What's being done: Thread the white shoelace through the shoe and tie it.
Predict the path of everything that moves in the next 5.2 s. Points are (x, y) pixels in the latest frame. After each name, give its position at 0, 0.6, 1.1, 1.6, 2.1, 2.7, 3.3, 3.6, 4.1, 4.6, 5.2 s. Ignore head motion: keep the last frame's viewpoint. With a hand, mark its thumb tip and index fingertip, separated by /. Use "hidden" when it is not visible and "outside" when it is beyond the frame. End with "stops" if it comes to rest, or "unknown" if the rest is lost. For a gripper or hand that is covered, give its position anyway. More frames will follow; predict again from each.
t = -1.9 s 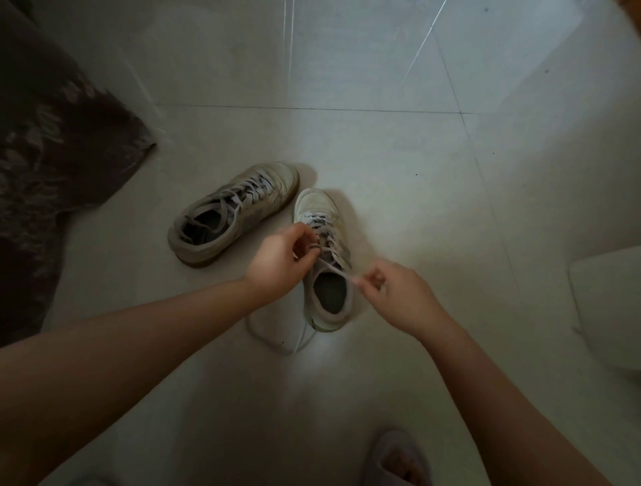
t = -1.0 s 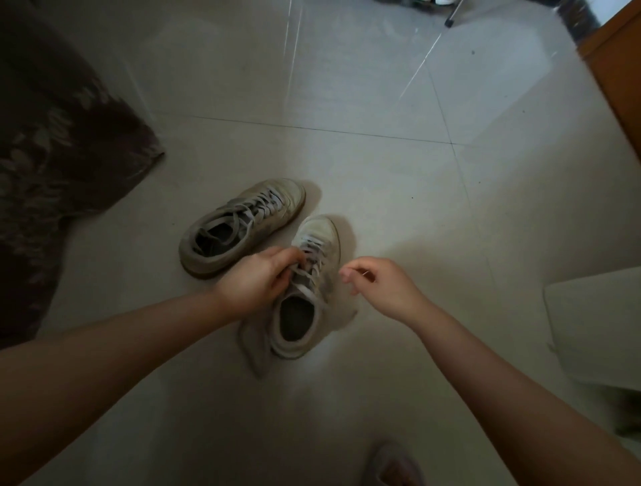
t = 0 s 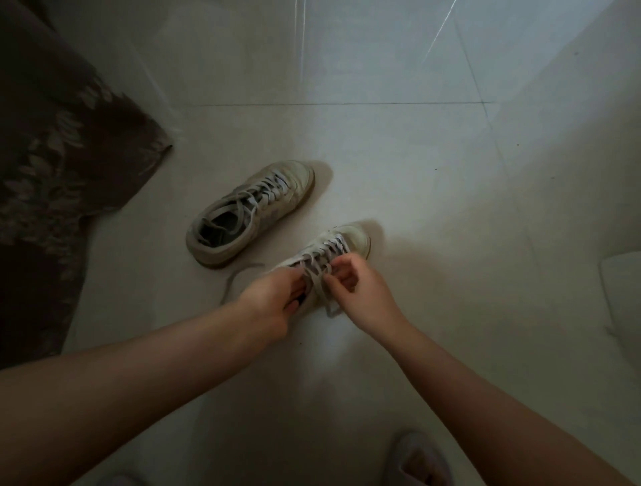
off-white sneaker: (312, 274) (316, 277) (304, 287) stops
white shoelace: (320, 264) (323, 263) (319, 274) stops
left hand: (307, 270)/(315, 271) (307, 248)/(313, 259) (296, 255)/(301, 265) (298, 254)/(305, 266) (298, 248)/(302, 273) (302, 258)/(305, 269) (303, 258)/(307, 270) (302, 257)/(305, 271) (305, 257)/(310, 272) (307, 257)/(310, 277) (309, 257)/(308, 282)
right hand: (323, 276)/(330, 266) (357, 281)/(347, 238) (343, 268)/(348, 273) (346, 266)/(353, 278) (349, 280)/(347, 279) (344, 280)/(346, 290) (348, 271)/(347, 273) (342, 267)/(344, 280) (345, 273)/(350, 277) (345, 270)/(345, 271) (340, 261)/(341, 264)

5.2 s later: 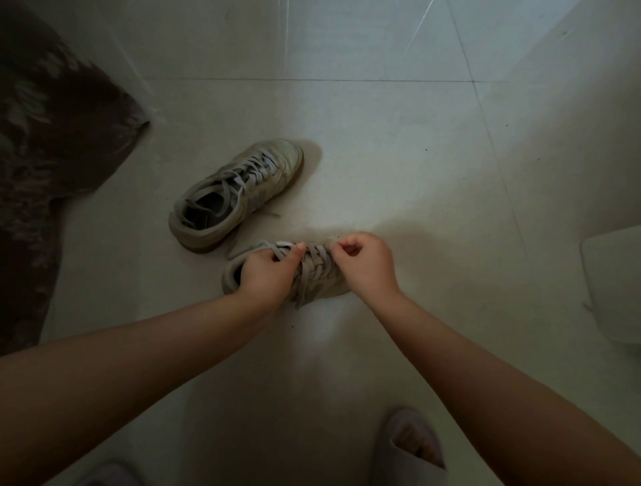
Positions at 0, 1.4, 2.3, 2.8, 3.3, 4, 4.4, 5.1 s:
left hand: (300, 239)/(299, 265) (299, 244)/(296, 253) (298, 242)/(295, 248) (298, 242)/(295, 248) (304, 243)/(301, 252) (307, 242)/(303, 250) stops
right hand: (331, 244)/(333, 246) (338, 259)/(336, 254) (329, 248)/(334, 254) (331, 248)/(340, 260) (334, 260)/(333, 270) (333, 257)/(339, 271) (334, 256)/(337, 265) (337, 250)/(341, 255)

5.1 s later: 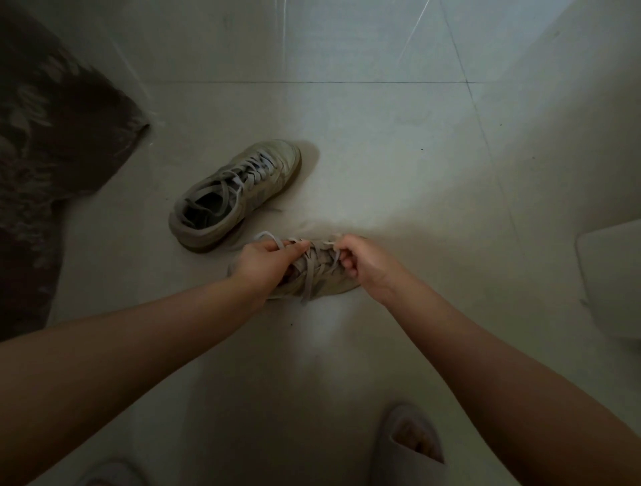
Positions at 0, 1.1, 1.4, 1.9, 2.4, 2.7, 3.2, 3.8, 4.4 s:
off-white sneaker: (303, 268) (307, 264) (309, 261) (308, 265) (309, 269) (310, 269) (316, 271) (315, 277) (315, 279)
left hand: (306, 239)/(303, 246) (310, 238)/(307, 250) (306, 235)/(305, 245) (309, 235)/(305, 247) (314, 241)/(312, 252) (307, 251)/(311, 252) (306, 257)/(305, 261) (308, 255)/(312, 256) (306, 253)/(313, 256)
right hand: (334, 248)/(339, 253) (323, 260)/(337, 275) (328, 256)/(335, 273) (318, 242)/(324, 246) (325, 247)/(327, 257) (322, 252)/(319, 250) (320, 253)/(331, 272) (314, 248)/(318, 253) (318, 247)/(322, 263)

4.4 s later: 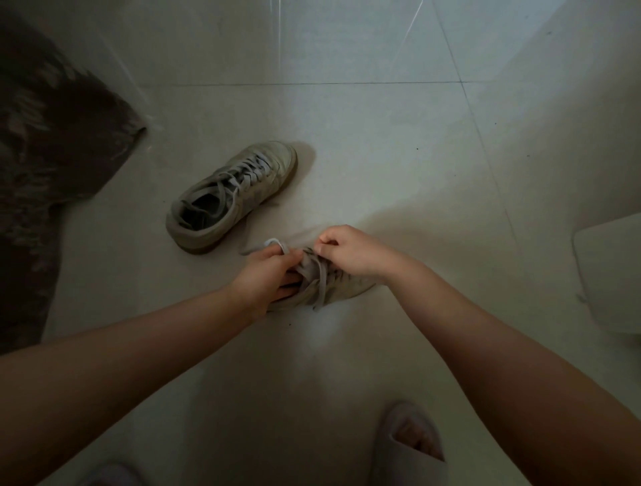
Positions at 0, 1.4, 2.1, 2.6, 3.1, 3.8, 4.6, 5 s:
off-white sneaker: (312, 279) (345, 253) (350, 252) (340, 249) (349, 255) (342, 249) stops
white shoelace: (317, 264) (350, 243) (352, 240) (346, 240) (348, 236) (349, 226) (350, 216) (354, 222)
left hand: (303, 253)/(310, 255) (321, 258)/(321, 231) (348, 255)/(359, 246) (326, 216)/(331, 223) (355, 185)/(354, 188) (365, 199)/(362, 206) (347, 216)/(336, 235) (360, 195)/(362, 212)
right hand: (314, 246)/(319, 262) (383, 253)/(384, 253) (354, 257)/(354, 256) (447, 246)/(428, 244) (374, 239)/(362, 246) (358, 219)/(343, 228) (356, 211)/(338, 217) (372, 190)/(357, 212)

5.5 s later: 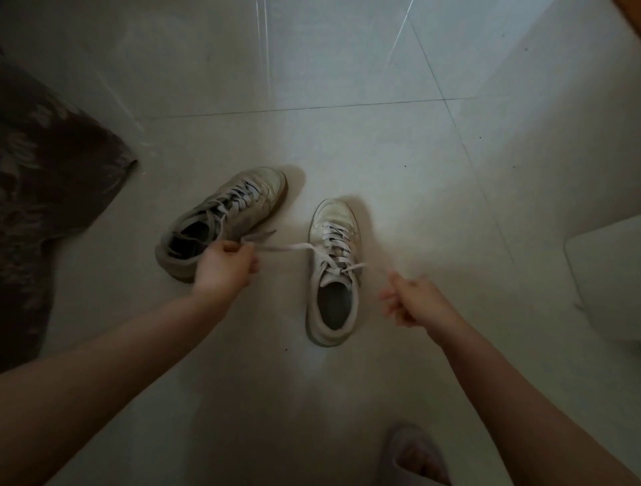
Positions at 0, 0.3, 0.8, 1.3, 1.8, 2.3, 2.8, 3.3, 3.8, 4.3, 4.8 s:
off-white sneaker: (221, 220) (221, 220) (221, 220) (221, 220) (221, 220) (225, 220) (231, 292) (239, 292) stops
white shoelace: (335, 261) (336, 262) (338, 266) (336, 261) (337, 264) (316, 257) (348, 261) stops
white shoelace: (233, 200) (233, 200) (233, 200) (233, 200) (233, 200) (233, 200) (245, 278) (254, 280) (251, 280) stops
left hand: (251, 241)/(247, 248) (309, 263)/(320, 230) (309, 284)/(320, 291) (325, 274)/(343, 253) (305, 268)/(308, 270) (194, 231)/(198, 196) (200, 288)/(208, 262) (211, 307)/(224, 273) (208, 288)/(222, 272) (212, 290)/(220, 273) (214, 288)/(224, 273)
right hand: (387, 269)/(379, 298) (358, 286)/(355, 247) (381, 268)/(376, 268) (325, 260)/(339, 267) (372, 263)/(379, 273) (304, 247)/(305, 225) (261, 242)/(262, 243) (258, 254)/(282, 266) (267, 259)/(267, 266) (262, 264)/(267, 268) (262, 271)/(273, 280)

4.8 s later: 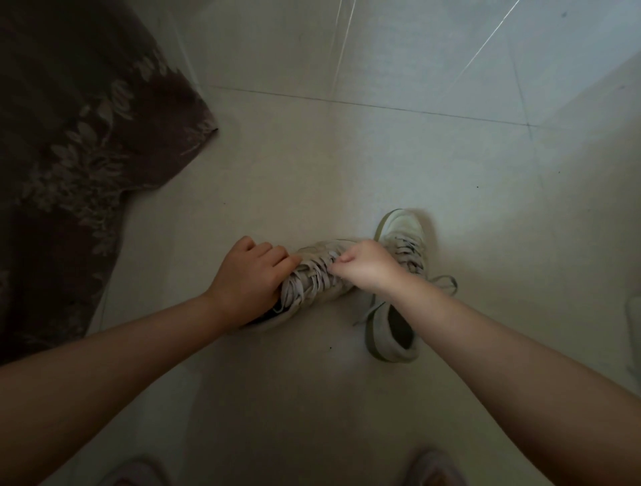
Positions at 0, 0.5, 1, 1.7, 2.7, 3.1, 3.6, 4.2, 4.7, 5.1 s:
off-white sneaker: (298, 282) (298, 278) (298, 277) (297, 276) (302, 276) (306, 275) (307, 279) (303, 284) (308, 296) (309, 296)
left hand: (278, 273)/(288, 259) (277, 271)/(287, 256) (277, 269)/(286, 257) (281, 283)/(270, 274) (298, 270)/(298, 272) (289, 264)/(292, 273) (296, 265)/(285, 295) (323, 259)/(324, 256) (304, 259)/(303, 269) (313, 283)/(308, 284)
right hand: (326, 266)/(335, 277) (334, 256)/(333, 251) (326, 250)/(327, 260) (319, 248)/(320, 248) (327, 269)/(329, 274) (328, 266)/(327, 273) (341, 261)/(334, 265) (328, 267)/(330, 272) (339, 272)/(338, 279) (330, 281)/(331, 282)

